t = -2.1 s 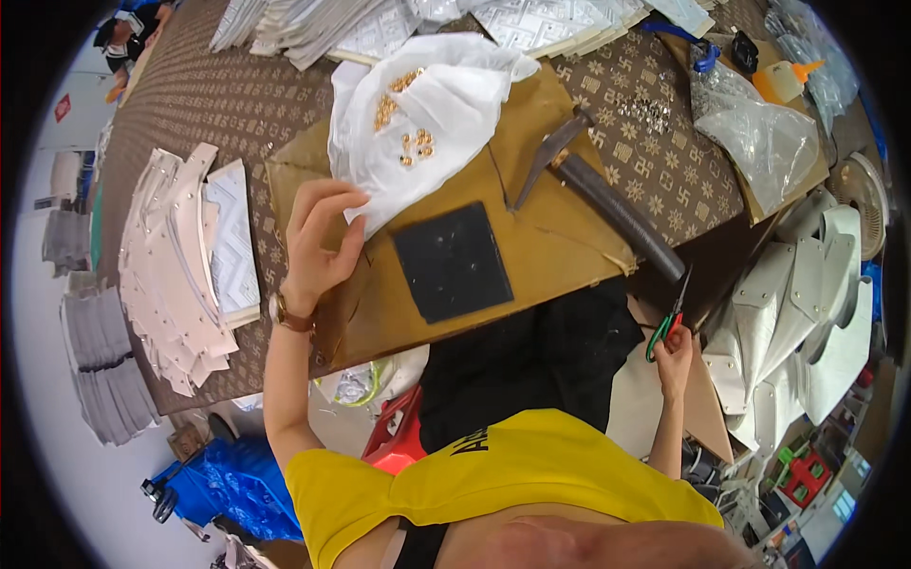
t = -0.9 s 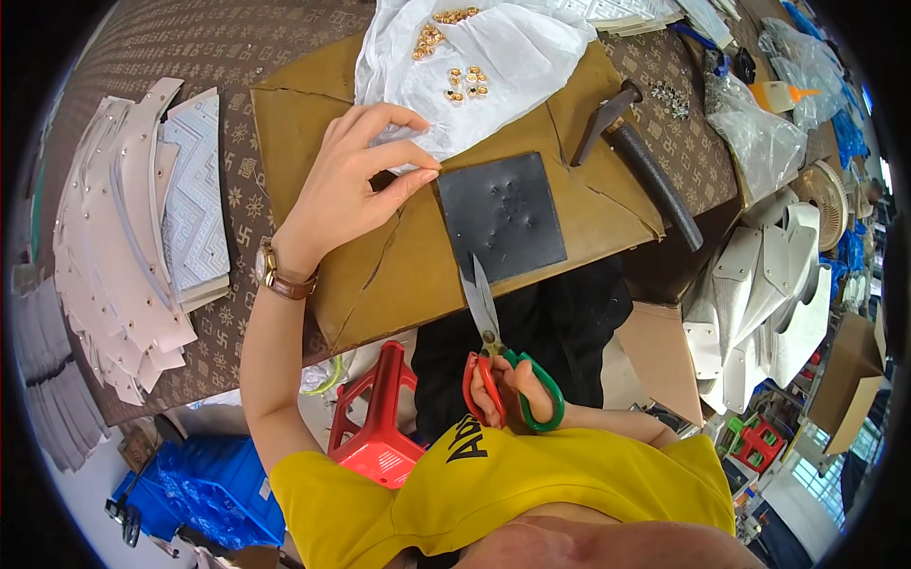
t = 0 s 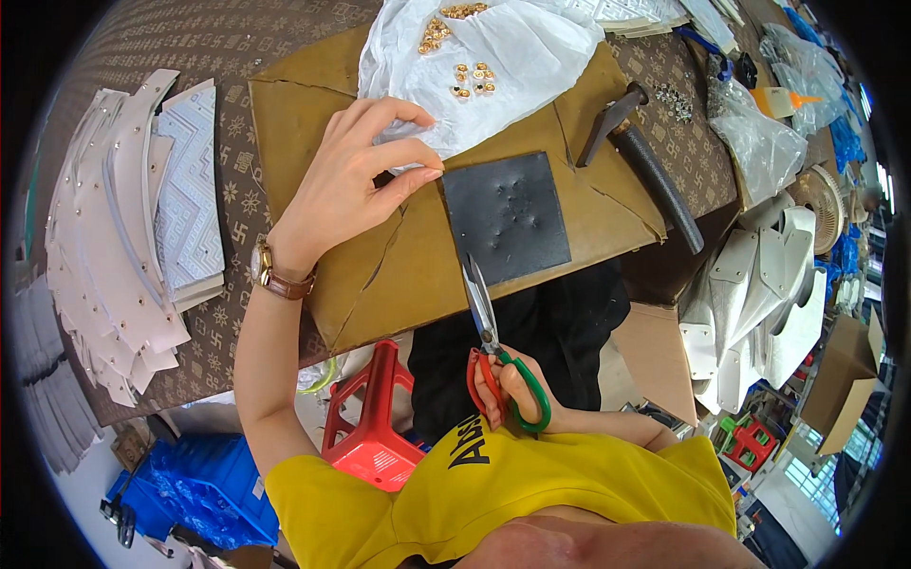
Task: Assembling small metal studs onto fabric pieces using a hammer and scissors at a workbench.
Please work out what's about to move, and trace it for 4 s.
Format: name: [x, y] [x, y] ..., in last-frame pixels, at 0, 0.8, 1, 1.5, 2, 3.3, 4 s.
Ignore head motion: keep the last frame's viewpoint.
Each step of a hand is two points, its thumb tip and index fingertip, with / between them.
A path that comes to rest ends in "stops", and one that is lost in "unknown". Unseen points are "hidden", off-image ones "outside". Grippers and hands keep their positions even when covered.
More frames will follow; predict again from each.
scissors with red and green handles: [492, 350] [481, 325] [482, 320] [479, 303] [481, 301] [483, 298] [490, 277]
right hand: [497, 362]/[481, 381] [470, 341]/[467, 376] [470, 327]/[471, 367] [467, 312]/[462, 353] [471, 307]/[464, 352] [467, 303]/[482, 354] [475, 268]/[490, 345]

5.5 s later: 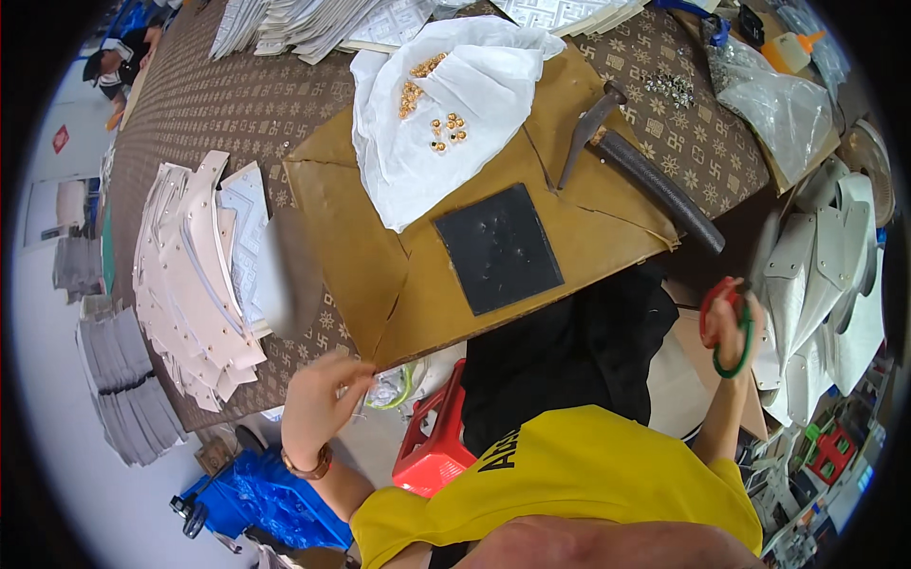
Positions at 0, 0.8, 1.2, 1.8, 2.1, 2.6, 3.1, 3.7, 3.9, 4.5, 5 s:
scissors with red and green handles: [744, 292] [550, 175] [604, 157] [507, 330] [485, 328] [466, 303] [469, 300] [606, 266] [770, 262] [659, 329] [629, 259]
left hand: [374, 379]/[375, 361] [437, 226]/[433, 214] [443, 224]/[434, 216] [416, 202]/[422, 195] [415, 205]/[422, 200] [420, 206]/[426, 199] [423, 208]/[428, 200] [435, 223]/[431, 206] [446, 237]/[436, 216] [503, 297]/[495, 223] [507, 253]/[451, 157]
right hand: [717, 295]/[715, 293] [590, 169]/[560, 139] [634, 162]/[616, 134] [508, 334]/[500, 381] [491, 322]/[466, 376] [482, 292]/[442, 352] [488, 285]/[456, 356] [621, 268]/[587, 319] [769, 259]/[729, 273] [654, 319]/[670, 324] [623, 270]/[630, 268]

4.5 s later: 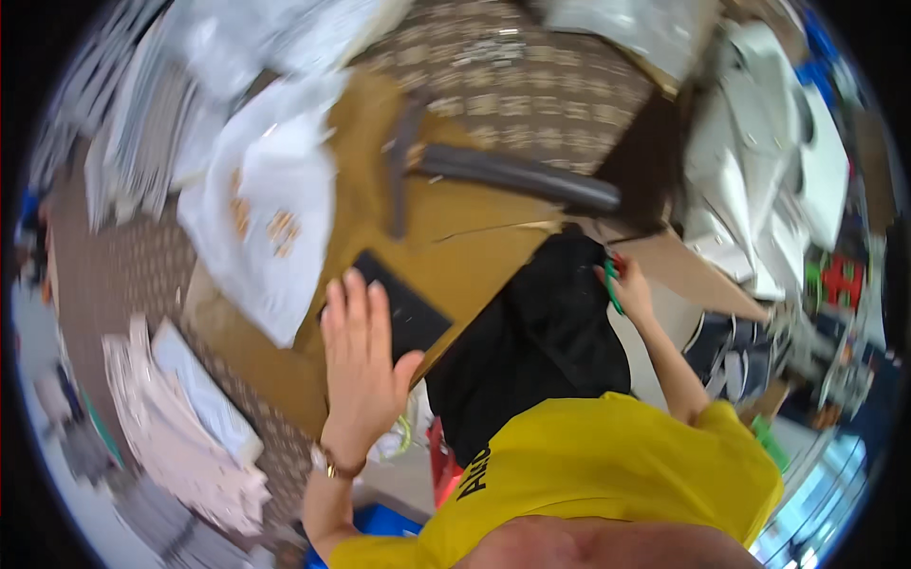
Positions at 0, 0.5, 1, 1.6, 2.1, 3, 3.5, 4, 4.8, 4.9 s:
scissors with red and green handles: [611, 275] [556, 216] [490, 167] hidden hidden hidden hidden hidden hidden hidden
hammer with dark handle: [477, 166] [477, 166] [477, 166] [477, 166] [475, 156] [361, 289] [388, 236] [436, 243] [524, 335] [518, 383]
left hand: [419, 346]/[377, 283] [396, 313]/[306, 245] [400, 303]/[326, 243] [398, 315]/[301, 248] [195, 280]/[180, 256] [212, 263]/[193, 245] [211, 264]/[195, 244] stops
right hand: [601, 268]/[621, 264] [554, 230]/[560, 225] [488, 180]/[489, 175] [594, 174]/[587, 169] [517, 187]/[515, 143] [447, 292]/[370, 287] [479, 253]/[415, 231] [512, 254]/[458, 211] [576, 337]/[531, 330] [554, 362]/[500, 366]

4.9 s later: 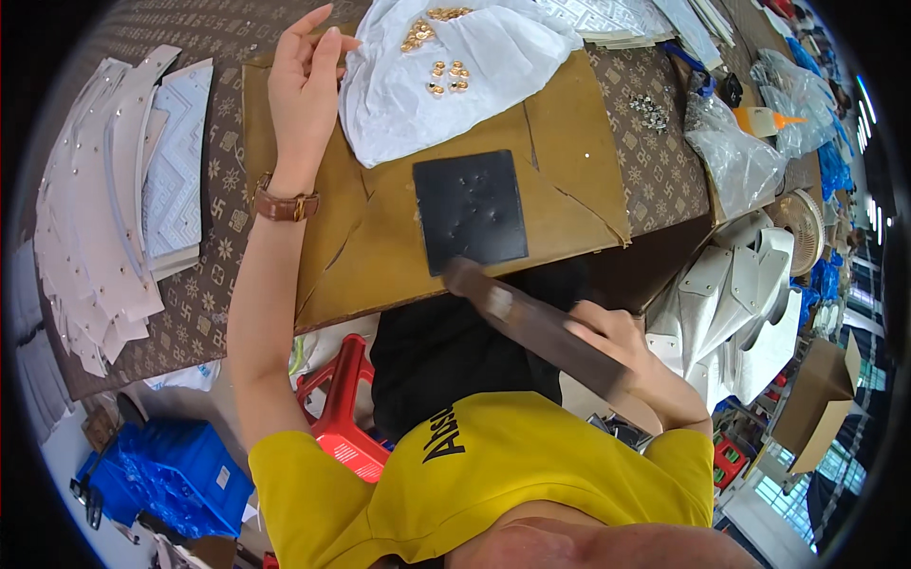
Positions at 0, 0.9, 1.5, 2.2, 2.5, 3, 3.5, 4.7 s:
hammer with dark handle: [555, 334] [591, 251] [490, 194] [623, 171] [621, 160] [627, 172] stops
pale pink fabric piece with patterned white back: [178, 164] [178, 164] [178, 164] [178, 164] [178, 164] [180, 111] [223, 67] [353, 220]
left hand: [330, 36]/[332, 13] [335, 34]/[336, 16] [339, 37]/[339, 17] [319, 37]/[315, 11] [258, 101]/[241, 66] [191, 155]/[175, 128] [170, 86]/[181, 52] [381, 238]/[419, 193]
right hand: [565, 340]/[546, 311] [603, 307]/[589, 281] [536, 251]/[514, 204] [643, 205]/[657, 181] [624, 188]/[629, 168] [511, 167]/[505, 146] [450, 98]/[448, 91] [493, 212]/[494, 182]

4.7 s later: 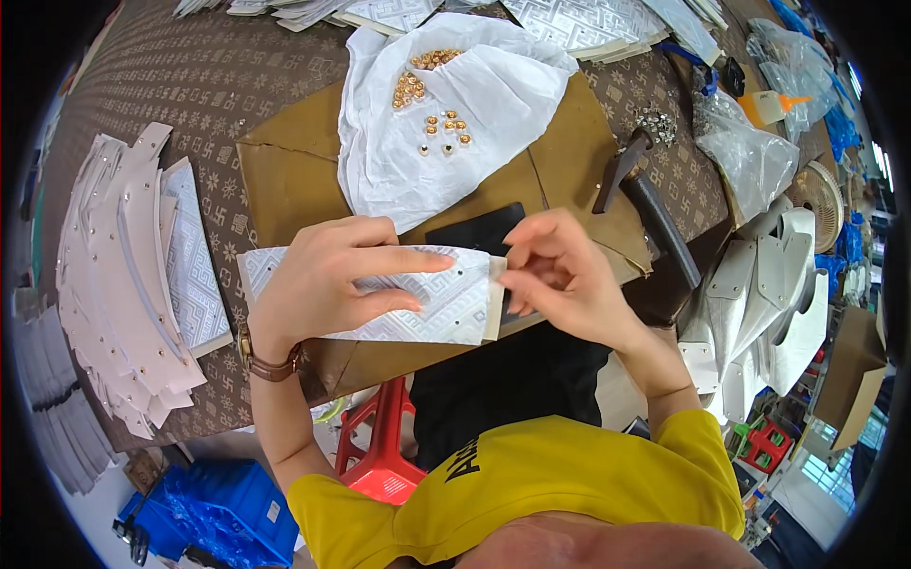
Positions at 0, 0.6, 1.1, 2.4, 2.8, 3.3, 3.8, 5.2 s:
hammer with dark handle: [643, 198] [643, 198] [643, 198] [643, 198] [643, 198] [643, 198] [644, 197] [619, 172]
pale pink fabric piece with patterned white back: [376, 294] [378, 285] [374, 290] [380, 288] [379, 291] [380, 292] [384, 287] [251, 247]
left hand: [405, 307]/[436, 262] [421, 298]/[448, 272] [422, 331]/[459, 281] [419, 329]/[454, 285] [422, 332]/[456, 287] [419, 335]/[453, 291] [421, 328]/[450, 287] [244, 341]/[251, 225]
right hand: [511, 271]/[509, 240] [495, 272]/[487, 259] [490, 267]/[481, 252] [660, 150]/[661, 143] [486, 263]/[480, 252] [489, 286]/[466, 269] [628, 191]/[636, 174] [618, 186]/[619, 156]

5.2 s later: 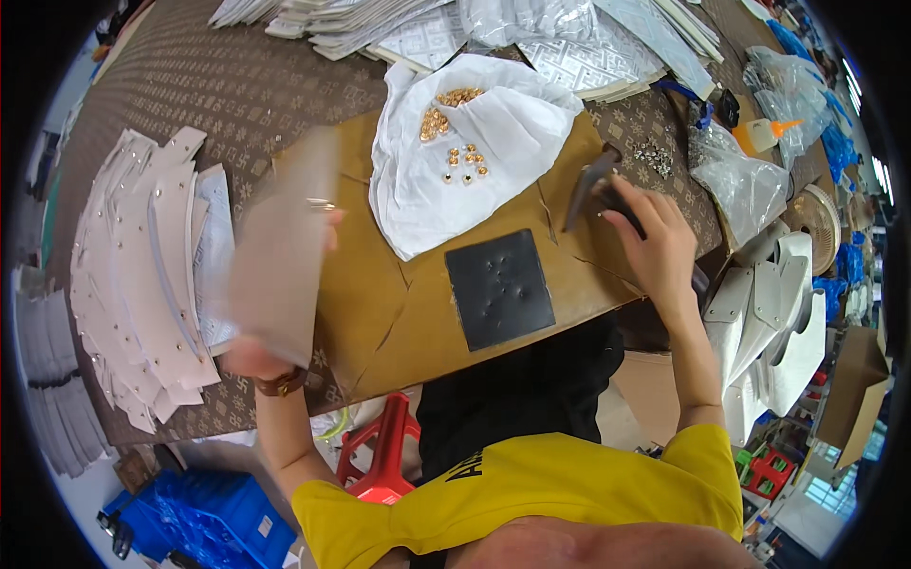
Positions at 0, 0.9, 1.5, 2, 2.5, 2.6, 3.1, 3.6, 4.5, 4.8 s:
hammer with dark handle: [618, 203] [614, 209] [614, 209] [614, 209] [614, 209] [614, 209] [614, 209] [608, 215] [589, 217] [606, 200]
pale pink fabric piece with patterned white back: [282, 256] [169, 269] stops
pale pink fabric piece with patterned white back: [215, 249] [348, 244] [404, 281] [404, 280] [403, 283] [401, 284] [389, 280] [396, 279] stops
left hand: [280, 334]/[299, 231] [354, 326]/[330, 235] [439, 319]/[460, 297] [435, 320]/[458, 297] [442, 314]/[458, 302] [441, 314]/[457, 301] [442, 312]/[455, 296] [442, 313]/[454, 299] [437, 310]/[453, 283] [426, 305]/[450, 274]
right hand: [617, 217]/[618, 189] [502, 298]/[487, 286] [649, 177]/[650, 164] [640, 172]/[639, 158] [624, 189]/[627, 184] [567, 240]/[568, 236] [500, 307]/[483, 295] [589, 227]/[597, 205] [582, 260]/[578, 205] [596, 204]/[602, 172]

